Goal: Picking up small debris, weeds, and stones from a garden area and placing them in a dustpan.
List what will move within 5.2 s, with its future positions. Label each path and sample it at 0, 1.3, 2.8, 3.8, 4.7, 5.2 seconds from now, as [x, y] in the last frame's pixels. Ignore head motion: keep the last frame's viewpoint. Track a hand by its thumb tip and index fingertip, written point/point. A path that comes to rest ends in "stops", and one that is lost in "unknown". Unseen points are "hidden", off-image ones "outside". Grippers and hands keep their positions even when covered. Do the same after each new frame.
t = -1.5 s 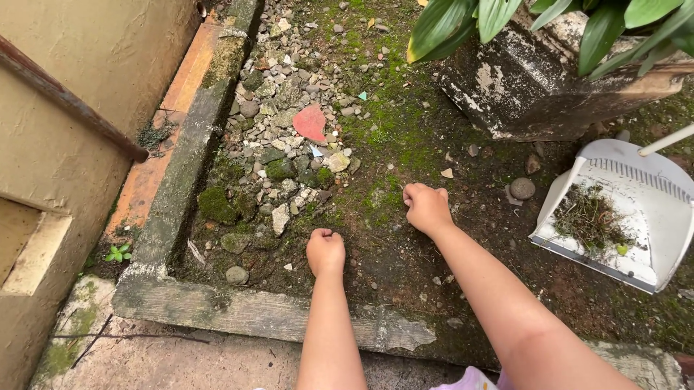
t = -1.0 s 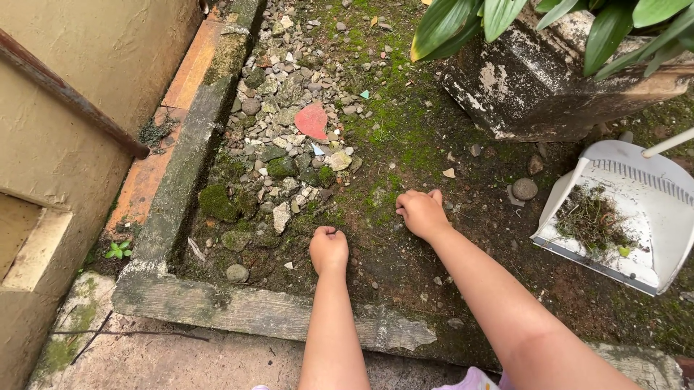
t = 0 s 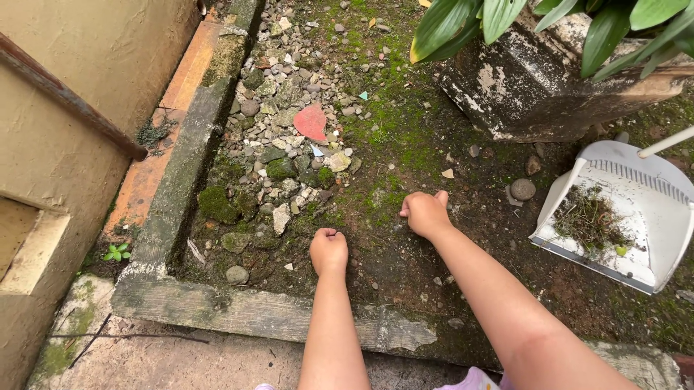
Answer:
left hand: [339, 234]/[334, 234] [337, 232]/[333, 231] [332, 234]/[327, 232] [319, 238]/[315, 237] [315, 232]/[313, 230] [316, 233]/[314, 231]
right hand: [405, 211]/[407, 218] [365, 255]/[361, 246] [376, 240]/[374, 240] [338, 219]/[338, 211] [331, 222]/[338, 209] [340, 214]/[341, 209]

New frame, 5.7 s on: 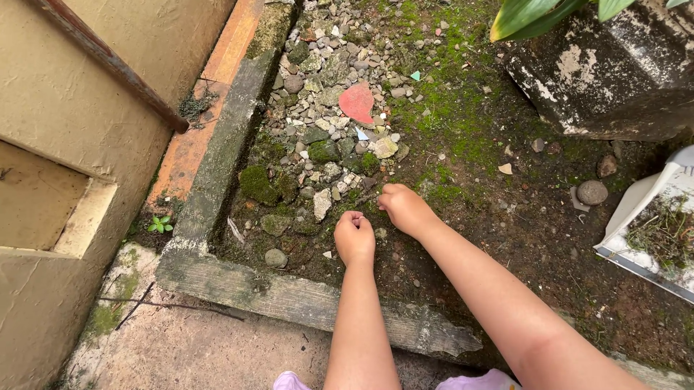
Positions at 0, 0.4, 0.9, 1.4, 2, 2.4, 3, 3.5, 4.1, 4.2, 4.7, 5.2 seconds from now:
pinch of tiny weeds and debris: hidden hidden hidden hidden [386, 194] [374, 209] [386, 211] [384, 207] [424, 180] [446, 175] [635, 224] [656, 258]
left hand: [362, 220]/[360, 217] [361, 220]/[360, 217] [357, 217]/[354, 215] [354, 217]/[352, 215] [355, 217]/[352, 215] [354, 215]/[352, 214] [357, 214]/[354, 212] [357, 214]/[354, 212] [364, 212]/[361, 212] [370, 211]/[369, 210] [507, 234]/[500, 230] [541, 266]/[536, 259]
right hand: [386, 208]/[384, 206] [389, 196]/[390, 195] [385, 200]/[388, 201] [367, 215]/[378, 202] [382, 196]/[387, 193] [377, 214]/[374, 209] [384, 218]/[386, 209] [384, 211]/[387, 209] [420, 180]/[426, 180] [443, 175]/[450, 175] [637, 221]/[639, 221] [655, 255]/[670, 263]

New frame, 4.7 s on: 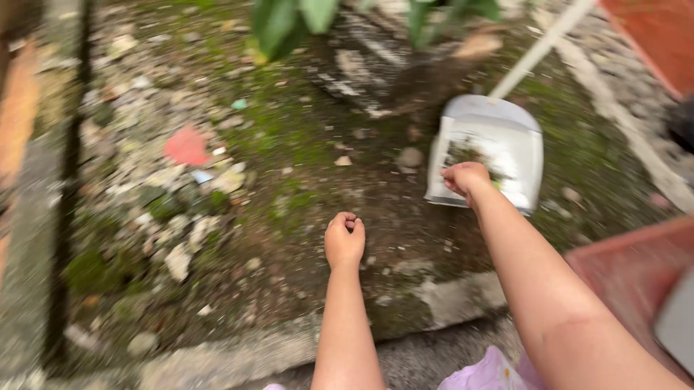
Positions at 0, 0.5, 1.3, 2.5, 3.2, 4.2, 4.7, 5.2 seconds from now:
pinch of tiny weeds and debris: [445, 173] [466, 193] hidden hidden hidden hidden hidden hidden
left hand: [358, 221]/[353, 220] [394, 235]/[390, 231] [337, 235]/[328, 235] [290, 233]/[278, 242] [345, 229]/[331, 234] [284, 285]/[279, 276] [272, 297]/[254, 285] [232, 298]/[211, 290]
right hand: [445, 171]/[446, 170] [465, 191]/[476, 193] [384, 166]/[389, 160] [328, 144]/[328, 142] [462, 158]/[489, 150] [309, 292]/[304, 277] [303, 287]/[301, 275] [293, 266]/[285, 264]

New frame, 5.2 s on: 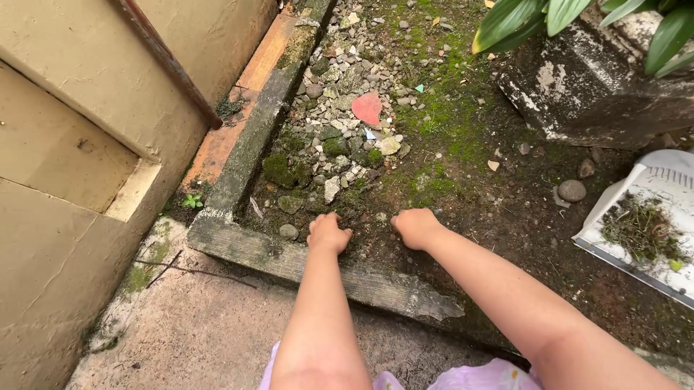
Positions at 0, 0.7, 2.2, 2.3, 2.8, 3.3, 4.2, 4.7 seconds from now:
left hand: [351, 234]/[338, 220] [320, 228]/[308, 198] [320, 223]/[309, 199] [324, 222]/[311, 200] [342, 227]/[334, 198] [344, 225]/[334, 198] stops
right hand: [407, 234]/[401, 230] [376, 202]/[370, 197] [366, 211]/[343, 193] [365, 210]/[345, 193] [362, 208]/[346, 189] [359, 203]/[347, 188] [353, 202]/[348, 201] [357, 200]/[353, 194]

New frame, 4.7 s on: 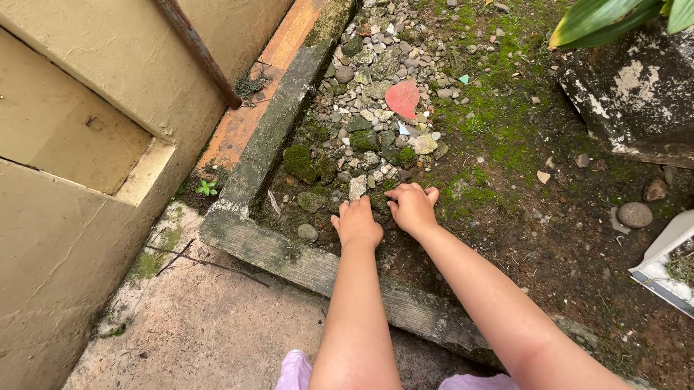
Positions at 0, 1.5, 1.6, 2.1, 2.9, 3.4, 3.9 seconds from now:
right hand: [391, 204]/[387, 196] [391, 209]/[376, 191] [394, 210]/[375, 194] [392, 212]/[372, 198] [384, 211]/[379, 205] stops

